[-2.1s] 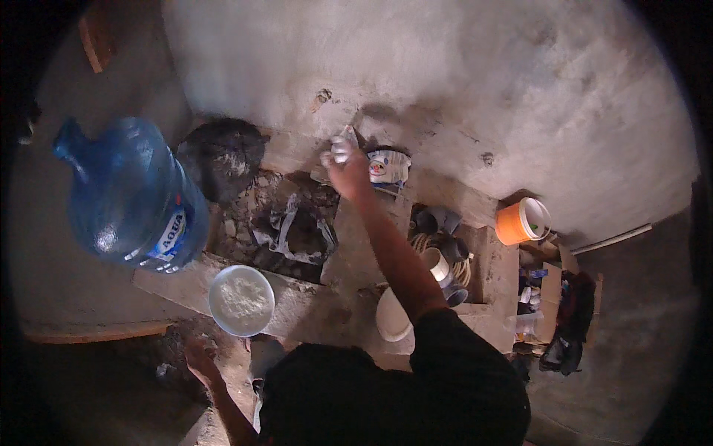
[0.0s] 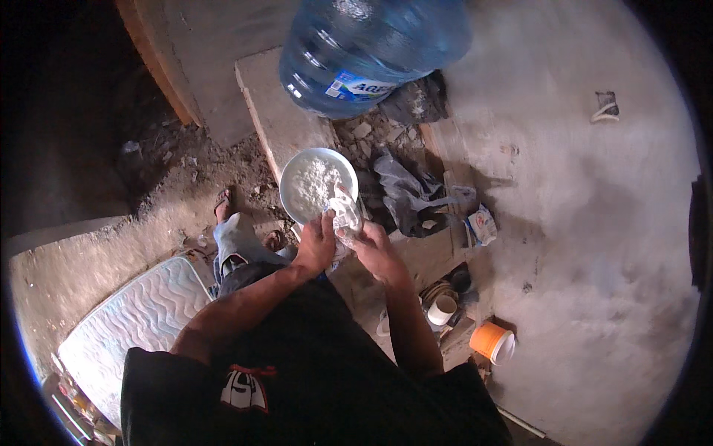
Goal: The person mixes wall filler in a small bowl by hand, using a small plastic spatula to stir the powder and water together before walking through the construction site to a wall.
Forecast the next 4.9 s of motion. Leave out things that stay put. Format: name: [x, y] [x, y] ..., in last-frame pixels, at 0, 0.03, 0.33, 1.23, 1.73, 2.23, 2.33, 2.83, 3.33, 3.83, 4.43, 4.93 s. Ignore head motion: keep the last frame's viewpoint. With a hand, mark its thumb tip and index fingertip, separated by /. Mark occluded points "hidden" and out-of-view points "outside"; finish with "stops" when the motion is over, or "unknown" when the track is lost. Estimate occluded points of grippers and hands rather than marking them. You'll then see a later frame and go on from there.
white and blue paste pouch: [343, 221] [346, 220] [345, 225] [359, 234] [371, 218] [345, 200] [341, 205] [344, 243] [349, 233] [355, 225] [347, 231] [342, 235]
left hand: [329, 210]/[334, 220] [330, 210]/[335, 220] [332, 219]/[333, 220] [351, 215]/[351, 221] [362, 196]/[367, 205] [333, 177]/[343, 185] [327, 184]/[337, 192] [324, 211]/[344, 226] [334, 202]/[345, 208] [350, 209]/[359, 217] [341, 217]/[344, 229] [332, 222]/[338, 225]
right hand: [341, 232]/[341, 227] [342, 230]/[342, 226] [350, 230]/[355, 230] [359, 213]/[365, 212] [373, 195]/[379, 195] [343, 174]/[348, 176] [337, 180]/[344, 178] [343, 205]/[343, 210] [347, 199]/[348, 200] [357, 197]/[356, 202] [355, 229]/[355, 213] [340, 213]/[333, 217]

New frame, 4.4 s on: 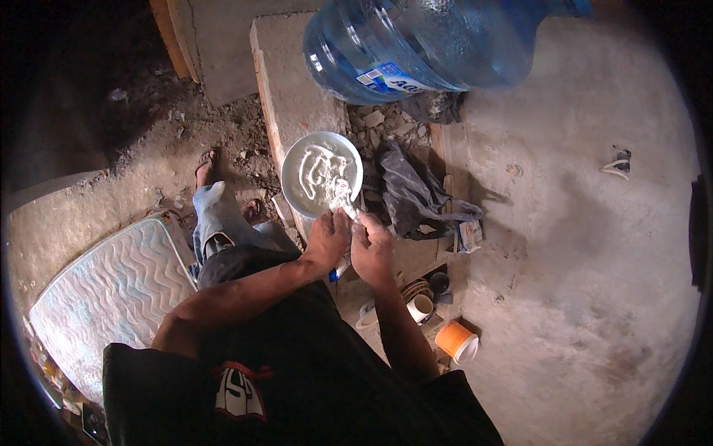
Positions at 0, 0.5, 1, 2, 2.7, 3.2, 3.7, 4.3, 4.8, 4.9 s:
white and blue paste pouch: [345, 226] [340, 230] [344, 230] [337, 239] [331, 233] [335, 225] [337, 225] [352, 218] [347, 182] [343, 181]
left hand: [342, 212]/[340, 222] [331, 215]/[335, 217] [342, 213]/[342, 215] [340, 234]/[350, 238] [332, 220]/[331, 236] [341, 240]/[335, 232] [342, 237]/[334, 229] [355, 226]/[345, 219] [350, 191]/[340, 188] [346, 190]/[336, 188]
right hand: [356, 226]/[357, 210] [342, 208]/[333, 210] [347, 200]/[341, 204] [341, 203]/[337, 208] [340, 230]/[342, 218] [326, 216]/[335, 225] [332, 210]/[337, 221] [350, 196]/[353, 206] [347, 162]/[345, 174] [342, 159]/[343, 174]

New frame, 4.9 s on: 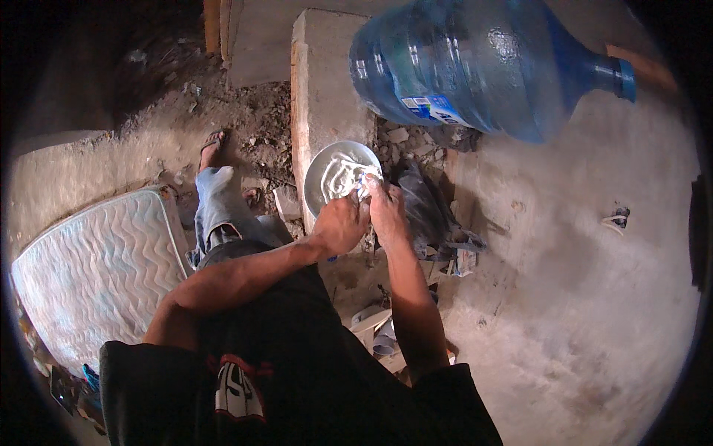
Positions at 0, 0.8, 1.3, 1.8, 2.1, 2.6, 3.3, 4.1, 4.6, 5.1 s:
white and blue paste pouch: [365, 194] [355, 219] [346, 215] [361, 224] [495, 249] [479, 232] hidden hidden hidden hidden
left hand: [367, 204]/[356, 199] [355, 241]/[348, 224] [348, 249]/[344, 220] [334, 250]/[331, 214] [259, 192]/[258, 181] [210, 165]/[205, 161] [273, 207]/[269, 200] [272, 346]/[271, 339] [288, 324]/[292, 320] [298, 323]/[300, 318]
right hand: [370, 174]/[365, 186] [371, 200]/[356, 214] [359, 216]/[349, 217] [397, 236]/[392, 230] [517, 263]/[509, 260] [494, 247]/[492, 249] [255, 352]/[253, 346] [206, 353]/[205, 345] [155, 293]/[153, 285] [171, 314]/[167, 306]

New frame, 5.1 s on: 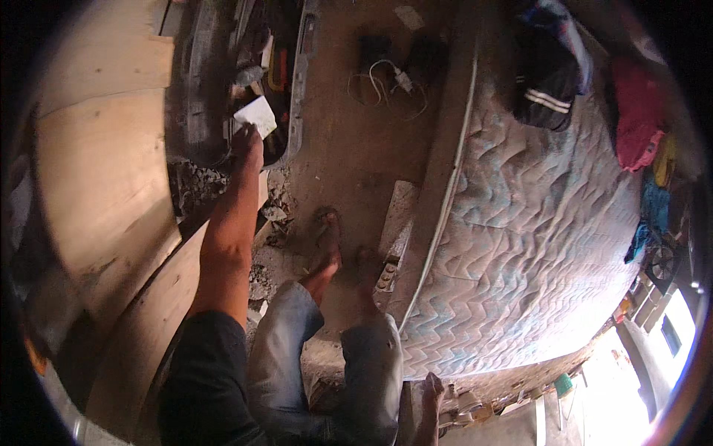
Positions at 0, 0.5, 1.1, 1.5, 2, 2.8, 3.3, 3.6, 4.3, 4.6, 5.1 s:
flat white plastic spatula: [256, 117] [344, 383] outside outside outside outside outside outside outside outside outside
left hand: [255, 123]/[251, 125] [310, 341]/[318, 344] outside outside outside outside outside outside stops
right hand: [429, 376]/[428, 372] [391, 399]/[390, 376] [324, 418]/[327, 409] outside outside outside outside outside outside outside outside

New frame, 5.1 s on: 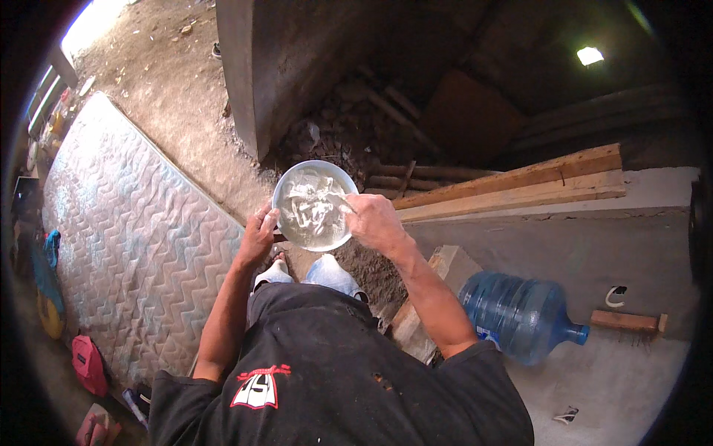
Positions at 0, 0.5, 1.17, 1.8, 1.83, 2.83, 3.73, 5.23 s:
small pale blue mixing bowl: [316, 205] [318, 200] [319, 215] [320, 206] [320, 201] [313, 210] [320, 197] [326, 189]
flat white plastic spatula: [341, 202] [352, 183] [315, 198] [342, 207] [357, 211] [369, 219] [330, 186] [357, 176]
left hand: [275, 211]/[284, 203] [276, 204]/[285, 196] [281, 190]/[290, 185] [275, 194]/[280, 184] [275, 196]/[280, 185] [261, 204]/[287, 199] [281, 204]/[294, 207] [281, 189]/[295, 191]
right hand: [348, 213]/[349, 204] [356, 181]/[359, 177] [339, 204]/[329, 191] [359, 209]/[356, 198] [361, 207]/[359, 198] [372, 211]/[368, 199] [344, 202]/[346, 186] [368, 187]/[367, 174]

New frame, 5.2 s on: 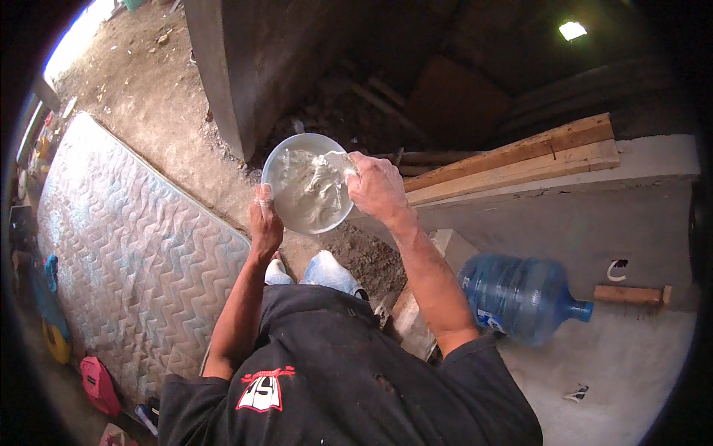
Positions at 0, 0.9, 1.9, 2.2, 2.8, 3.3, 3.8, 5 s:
flat white plastic spatula: [340, 166] [308, 185] [327, 162] [324, 170] [323, 191] [338, 194] [321, 197] [321, 184]
right hand: [351, 176]/[350, 163] [337, 195]/[325, 179] [334, 171]/[335, 159] [332, 178]/[327, 164] [341, 192]/[332, 181] [354, 193]/[346, 182] [334, 201]/[330, 185] [331, 189]/[333, 177]

